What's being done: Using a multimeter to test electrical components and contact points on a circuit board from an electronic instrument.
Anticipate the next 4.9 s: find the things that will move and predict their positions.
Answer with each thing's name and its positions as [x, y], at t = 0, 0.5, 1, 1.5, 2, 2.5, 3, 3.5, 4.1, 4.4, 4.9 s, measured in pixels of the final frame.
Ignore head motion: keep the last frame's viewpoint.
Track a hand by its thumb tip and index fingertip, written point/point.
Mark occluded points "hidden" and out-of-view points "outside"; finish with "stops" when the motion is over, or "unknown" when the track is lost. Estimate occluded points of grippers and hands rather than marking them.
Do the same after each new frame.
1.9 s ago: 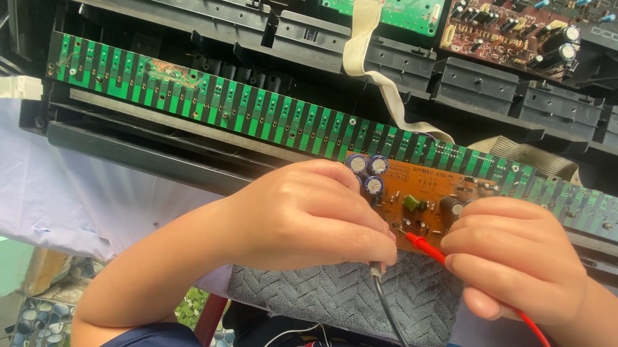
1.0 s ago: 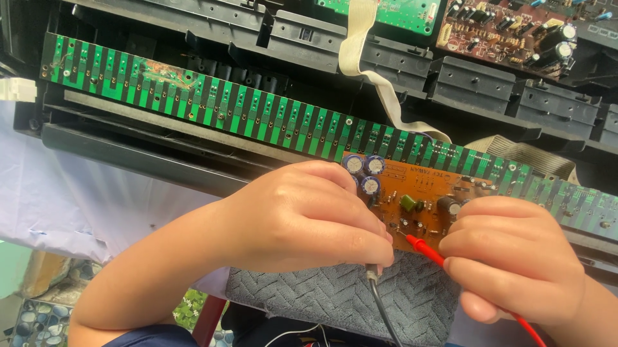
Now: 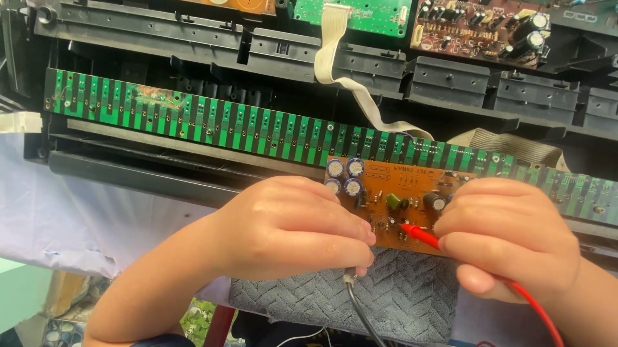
red multimeter probe: [435, 242] [423, 245] [422, 247] [420, 255] [414, 257] [441, 248] [432, 234] [437, 246] [443, 247] [439, 246] [437, 242]
black multimeter probe: [350, 271] [365, 269] [363, 270] [359, 269] [357, 261] [357, 254] [357, 252] [356, 251] [357, 251] [356, 251] [335, 276]
left hand: [356, 254]/[363, 261] [360, 298]/[381, 268] [372, 270]/[362, 279] [371, 271]/[359, 266] [368, 267]/[361, 253] [366, 263]/[358, 255] [366, 262]/[358, 263] [364, 260]/[356, 256] [366, 258]/[355, 266] [365, 261]/[357, 263] [360, 258]/[360, 257]
right hand: [472, 281]/[448, 247] [459, 292]/[438, 250] [455, 297]/[435, 254] [456, 315]/[436, 264] [439, 321]/[426, 271] [479, 306]/[457, 260] [466, 265]/[446, 238] [474, 279]/[455, 254] [486, 296]/[457, 254] [473, 289]/[456, 255] [471, 275]/[450, 244]

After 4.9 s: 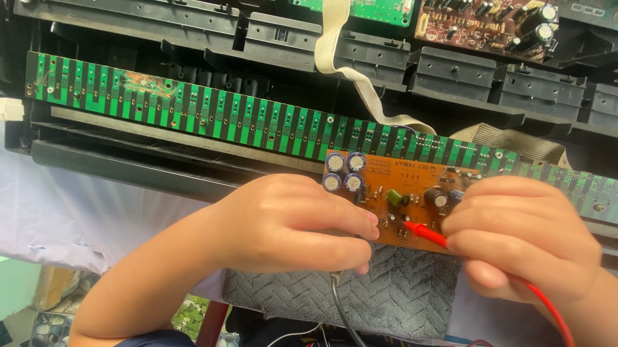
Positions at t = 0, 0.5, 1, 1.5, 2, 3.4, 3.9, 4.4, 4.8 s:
red multimeter probe: [441, 240] [443, 235] [450, 234] [464, 247] [455, 245] [457, 253] [445, 249] [437, 249] [439, 247]
black multimeter probe: [335, 274] [340, 310] [349, 292] [349, 287] [346, 288] [345, 289] [345, 283] [359, 280] [356, 287]
left hand: [362, 255]/[361, 255] [378, 289]/[375, 284] [379, 277]/[383, 269] [375, 269]/[383, 266] [379, 269]/[385, 266] [380, 267]/[384, 265] [378, 266]/[384, 261] [365, 263]/[383, 257] [361, 271]/[375, 266]
right hand: [478, 275]/[454, 242] [484, 260]/[458, 236] [486, 261]/[460, 233] [509, 265]/[480, 248] [488, 261]/[471, 246] [491, 269]/[472, 253] [481, 270]/[461, 249] [473, 281]/[451, 251] [475, 279]/[452, 248]

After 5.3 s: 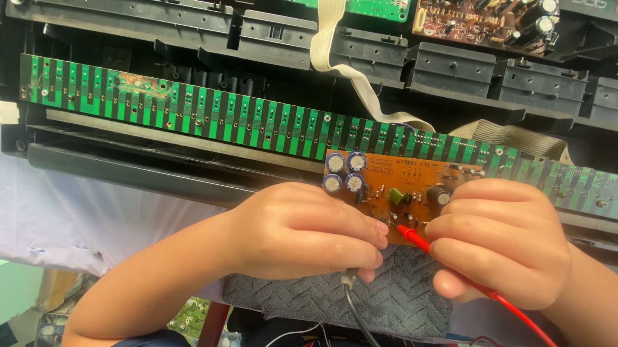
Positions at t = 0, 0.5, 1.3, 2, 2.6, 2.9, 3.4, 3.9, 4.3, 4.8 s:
black multimeter probe: [350, 275] [350, 276] [351, 274] [360, 289] [357, 287] [357, 280] [354, 267] [356, 261] [356, 259] [355, 254]
left hand: [360, 257]/[373, 260] [362, 259]/[375, 263] [364, 256]/[374, 261] [365, 272]/[382, 264] [365, 265]/[374, 270] [365, 263]/[374, 271] [367, 255]/[373, 257] [365, 252]/[377, 254] [360, 251]/[378, 252] [358, 250]/[377, 251]
right hand: [446, 291]/[440, 249] [450, 281]/[438, 246] [450, 279]/[441, 250] [449, 278]/[440, 249] [449, 277]/[440, 250] [446, 279]/[438, 249] [448, 267]/[438, 241] [449, 269]/[436, 243] [437, 286]/[430, 250] [441, 287]/[430, 251]

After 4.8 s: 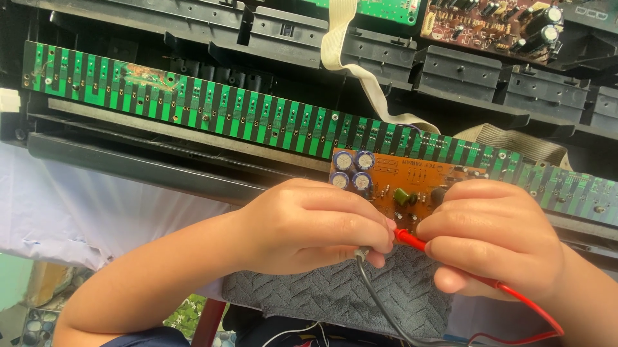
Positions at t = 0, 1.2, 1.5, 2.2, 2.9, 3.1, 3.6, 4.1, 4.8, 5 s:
red multimeter probe: [423, 246] [423, 238] [425, 236] [443, 231] [446, 224] [443, 223] [447, 229] stops
black multimeter probe: [363, 252] [363, 252] [364, 253] [361, 270] [359, 269] [351, 268] [351, 277] [349, 282] [337, 273] [370, 242]
left hand: [367, 248]/[385, 249] [376, 252]/[381, 249] [375, 252]/[382, 253] [385, 255]/[394, 256] [380, 250]/[393, 249] [376, 244]/[391, 236] [379, 248]/[391, 239] [376, 249]/[388, 245] [369, 256]/[385, 249] [374, 255]/[393, 264]
right hand: [448, 286]/[435, 251] [447, 254]/[428, 241] [447, 251]/[429, 239] [466, 259]/[451, 234] [469, 272]/[455, 239] [465, 271]/[454, 239] [466, 265]/[455, 238] [467, 268]/[457, 240] [471, 270]/[458, 240] [465, 263]/[454, 237]

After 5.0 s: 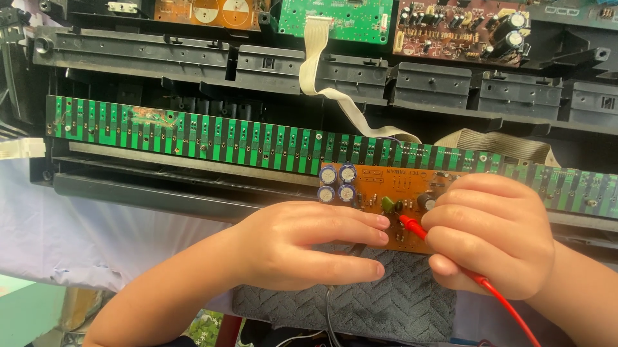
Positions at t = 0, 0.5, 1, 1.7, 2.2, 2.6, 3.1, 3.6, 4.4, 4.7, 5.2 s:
red multimeter probe: [423, 233] [420, 231] [420, 229] [420, 229] [418, 229] [420, 228] [421, 229] [429, 228] [443, 207] [446, 200] [446, 202]
black multimeter probe: [356, 251] [356, 244] [356, 246] [354, 247] [354, 244] [354, 245] [355, 246] [356, 246] [354, 247] [319, 281] [322, 274]
left hand: [361, 263]/[377, 271] [357, 253]/[375, 256] [356, 267]/[374, 265] [355, 268]/[374, 265] [352, 258]/[370, 264] [354, 265]/[369, 263] [356, 266]/[369, 262] [355, 271]/[372, 253] [356, 264]/[369, 263] [351, 266]/[364, 258] [350, 257]/[364, 249]
right hand: [439, 266]/[434, 241] [437, 262]/[432, 238] [436, 260]/[433, 237] [435, 262]/[432, 236] [433, 259]/[430, 236] [436, 259]/[431, 235] [437, 259]/[432, 235] [451, 255]/[441, 231] [461, 201]/[448, 201] [461, 186]/[449, 199] [463, 190]/[457, 187]

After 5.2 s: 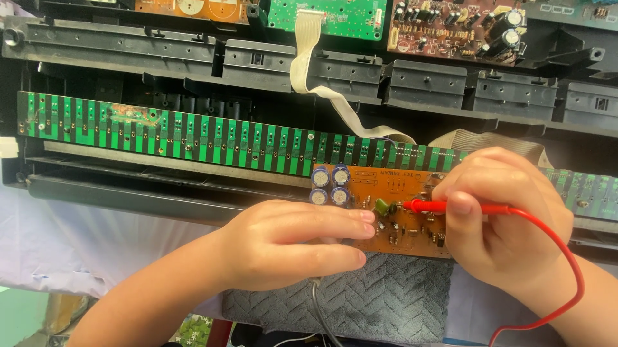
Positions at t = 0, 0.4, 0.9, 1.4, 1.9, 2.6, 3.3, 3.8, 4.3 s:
red multimeter probe: [443, 206] [442, 207] [441, 208] [441, 209] [441, 211] [442, 214] [442, 214] [446, 218] [443, 227]
black multimeter probe: [316, 280] [314, 282] [320, 279] [318, 282] [321, 285] [344, 266] [339, 272] [342, 273] [344, 276]
left hand: [344, 262]/[359, 254] [347, 264]/[360, 248] [349, 252]/[355, 245] [347, 254]/[355, 248] [346, 254]/[356, 254] [361, 272]/[374, 274] [355, 284]/[374, 279] [363, 277]/[378, 284] [364, 275]/[377, 288]
right hand: [462, 194]/[454, 190] [462, 197]/[456, 193] [460, 200]/[458, 194] [460, 200]/[458, 194] [460, 203]/[459, 194] [459, 208]/[458, 200] [459, 208]/[456, 199] [465, 213]/[465, 202] [451, 240]/[453, 215]

